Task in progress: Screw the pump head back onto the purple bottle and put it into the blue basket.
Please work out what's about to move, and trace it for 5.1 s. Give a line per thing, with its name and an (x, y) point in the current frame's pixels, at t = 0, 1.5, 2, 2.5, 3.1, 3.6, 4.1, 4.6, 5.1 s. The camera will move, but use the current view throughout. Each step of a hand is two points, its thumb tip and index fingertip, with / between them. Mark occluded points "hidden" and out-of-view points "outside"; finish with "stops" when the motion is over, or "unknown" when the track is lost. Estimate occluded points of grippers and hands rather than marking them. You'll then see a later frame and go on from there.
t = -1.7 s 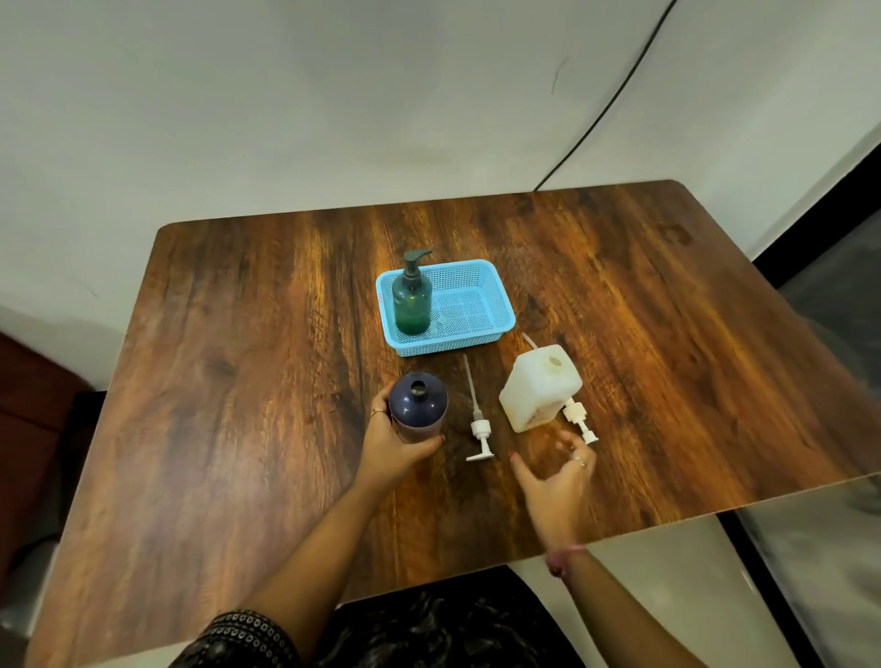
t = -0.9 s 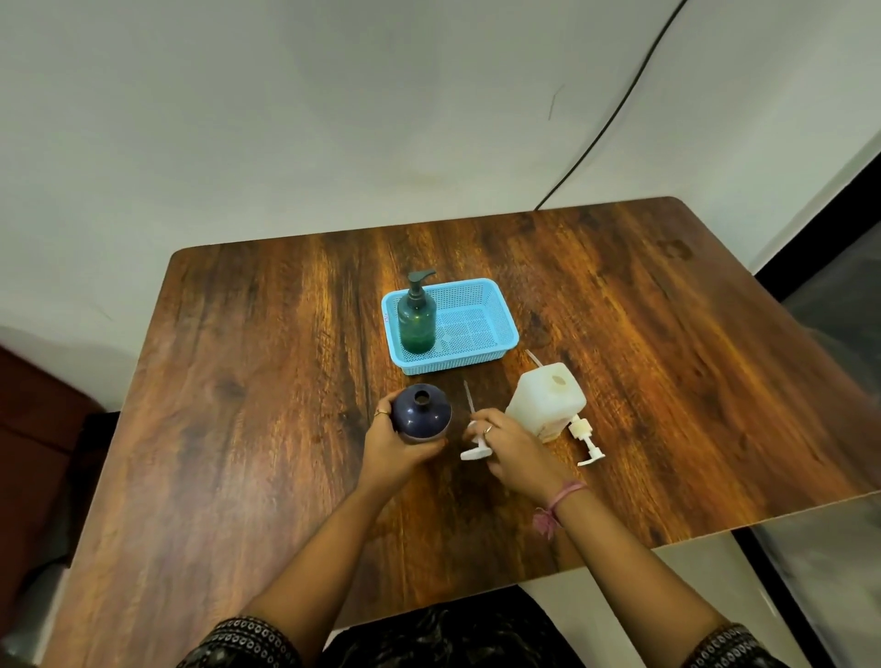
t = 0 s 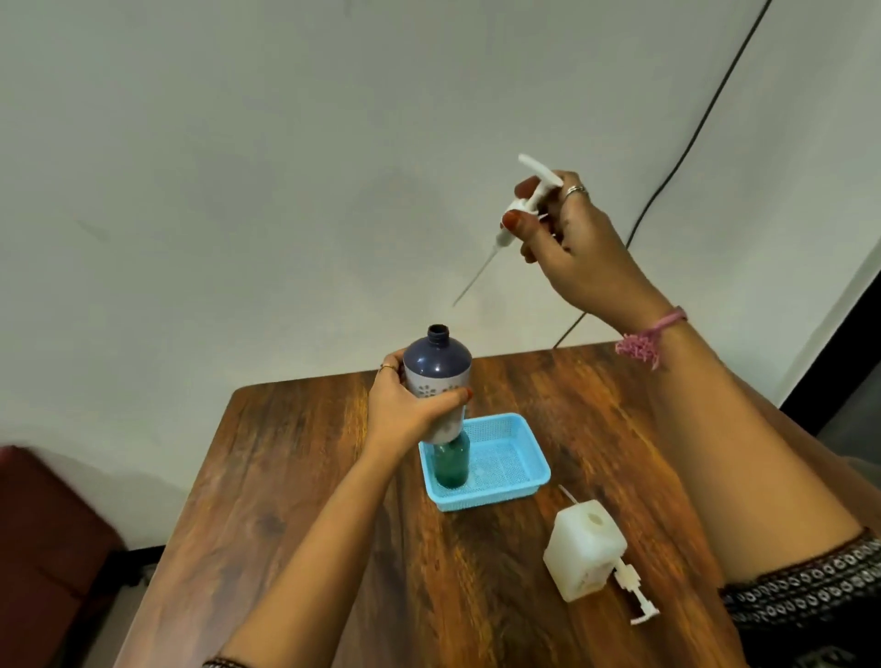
purple bottle with pale label: (439, 381) (421, 279) (423, 287) (420, 293) (414, 303) (420, 309) (419, 309) (424, 311) (456, 344)
small white pump head: (518, 215) (416, 188) (420, 207) (420, 213) (411, 224) (418, 237) (419, 236) (424, 248) (462, 298)
left hand: (466, 397)/(422, 352) (452, 267)/(391, 230) (457, 280)/(394, 242) (460, 285)/(393, 250) (450, 296)/(386, 262) (456, 305)/(395, 271) (456, 301)/(398, 277) (460, 303)/(401, 281) (481, 364)/(422, 320)
right hand: (511, 212)/(521, 197) (405, 193)/(409, 181) (420, 217)/(412, 182) (397, 225)/(416, 202) (392, 235)/(399, 213) (408, 252)/(399, 229) (380, 238)/(407, 228) (394, 262)/(430, 226) (438, 343)/(459, 301)

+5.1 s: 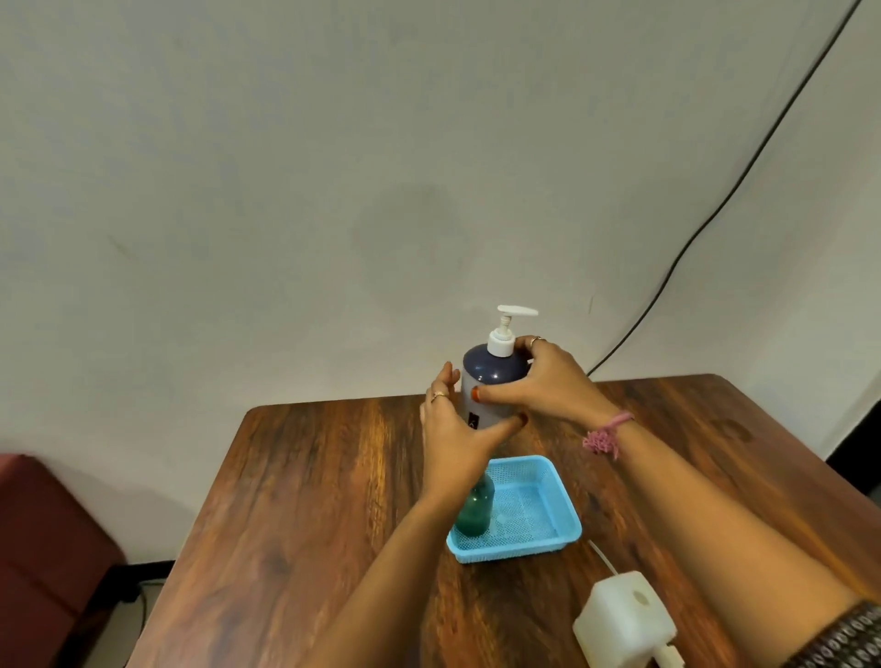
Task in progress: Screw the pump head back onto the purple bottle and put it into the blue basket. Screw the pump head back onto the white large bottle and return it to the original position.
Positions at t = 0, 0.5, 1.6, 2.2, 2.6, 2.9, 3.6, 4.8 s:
purple bottle with pale label: (491, 388) (532, 434) (535, 493) stops
small white pump head: (501, 340) (546, 396) (542, 465) stops
large white square bottle: (624, 624) (624, 624) (624, 624) (624, 624) (673, 613) (686, 610) (666, 487) (671, 383)
white pump head with cream collar: (666, 657) (666, 657) (666, 657) (666, 657) (666, 657) (672, 659) (678, 458) (691, 163)
left hand: (522, 418)/(456, 362) (483, 546)/(458, 508) (489, 572)/(476, 539) (611, 658)/(553, 560) (671, 664)/(605, 561) (671, 654)/(616, 575) (625, 495)/(564, 436) (634, 383)/(576, 328)
right hand: (475, 391)/(498, 343) (527, 439)/(539, 401) (536, 515)/(536, 473) (707, 592)/(667, 571) (699, 658)/(654, 635) outside/(650, 656) (692, 477)/(667, 447) (692, 181)/(679, 159)

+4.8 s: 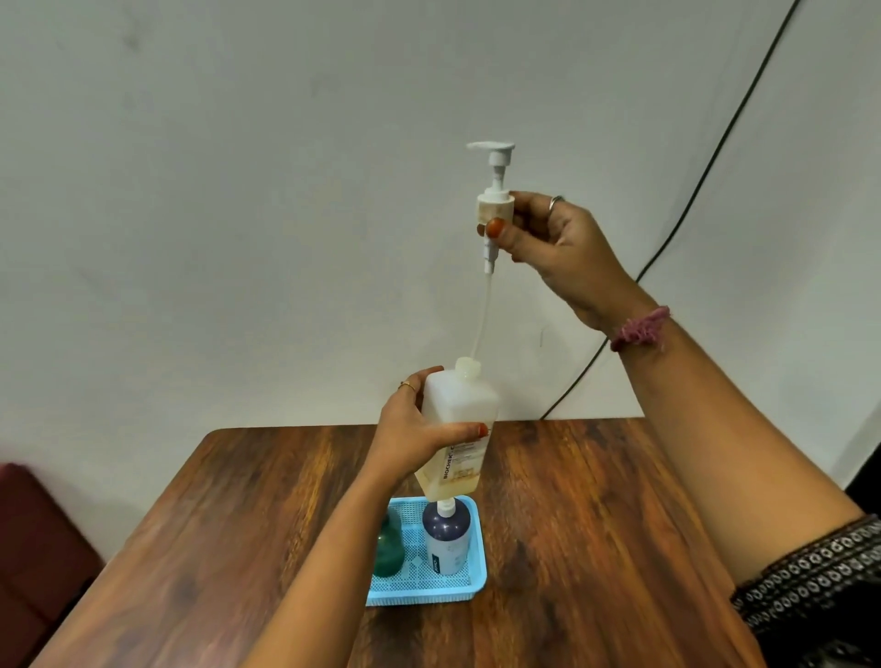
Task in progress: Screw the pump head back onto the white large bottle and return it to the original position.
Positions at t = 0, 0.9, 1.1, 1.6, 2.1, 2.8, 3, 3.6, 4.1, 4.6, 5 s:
large white square bottle: (457, 431) (468, 417) (470, 417) (473, 420) (474, 418) (474, 419) (475, 419) (477, 417) (480, 419) (476, 425) (477, 427)
white pump head with cream collar: (494, 209) (475, 336) (478, 336) (481, 338) (483, 333) (481, 338) (483, 338) (483, 341) (486, 342) (487, 351) (495, 356)
left hand: (481, 427)/(440, 367) (490, 403)/(450, 345) (492, 403)/(451, 346) (498, 406)/(454, 350) (500, 402)/(455, 348) (499, 400)/(456, 348) (500, 403)/(457, 349) (502, 404)/(460, 350) (505, 404)/(463, 352) (506, 413)/(462, 364) (510, 418)/(465, 362)
right hand: (491, 228)/(489, 206) (476, 353)/(469, 330) (471, 357)/(472, 331) (476, 342)/(470, 320) (472, 342)/(478, 318) (478, 353)/(474, 312) (468, 355)/(481, 322) (472, 356)/(469, 325) (464, 357)/(482, 326) (451, 359)/(490, 338) (458, 359)/(490, 342)

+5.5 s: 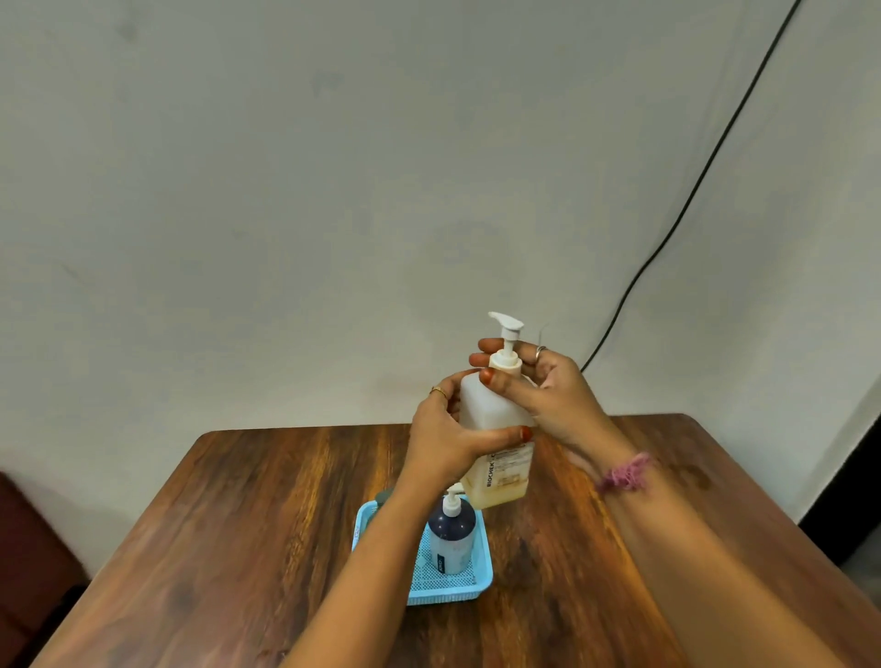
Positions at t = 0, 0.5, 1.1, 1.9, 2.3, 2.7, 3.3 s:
large white square bottle: (497, 437) (453, 446) (422, 461) (577, 444) (622, 414) (666, 413) (714, 439)
white pump head with cream collar: (505, 362) (460, 366) (446, 375) (586, 365) (616, 352) (669, 366) (724, 409)
left hand: (525, 432)/(484, 374) (474, 437)/(440, 380) (450, 457)/(427, 393) (595, 437)/(565, 393) (641, 409)/(601, 370) (697, 416)/(639, 374) (627, 467)/(619, 450)
right hand: (483, 376)/(482, 347) (428, 370)/(435, 349) (419, 371)/(442, 340) (576, 362)/(562, 330) (642, 416)/(657, 372) (643, 429)/(674, 401) (699, 451)/(731, 436)

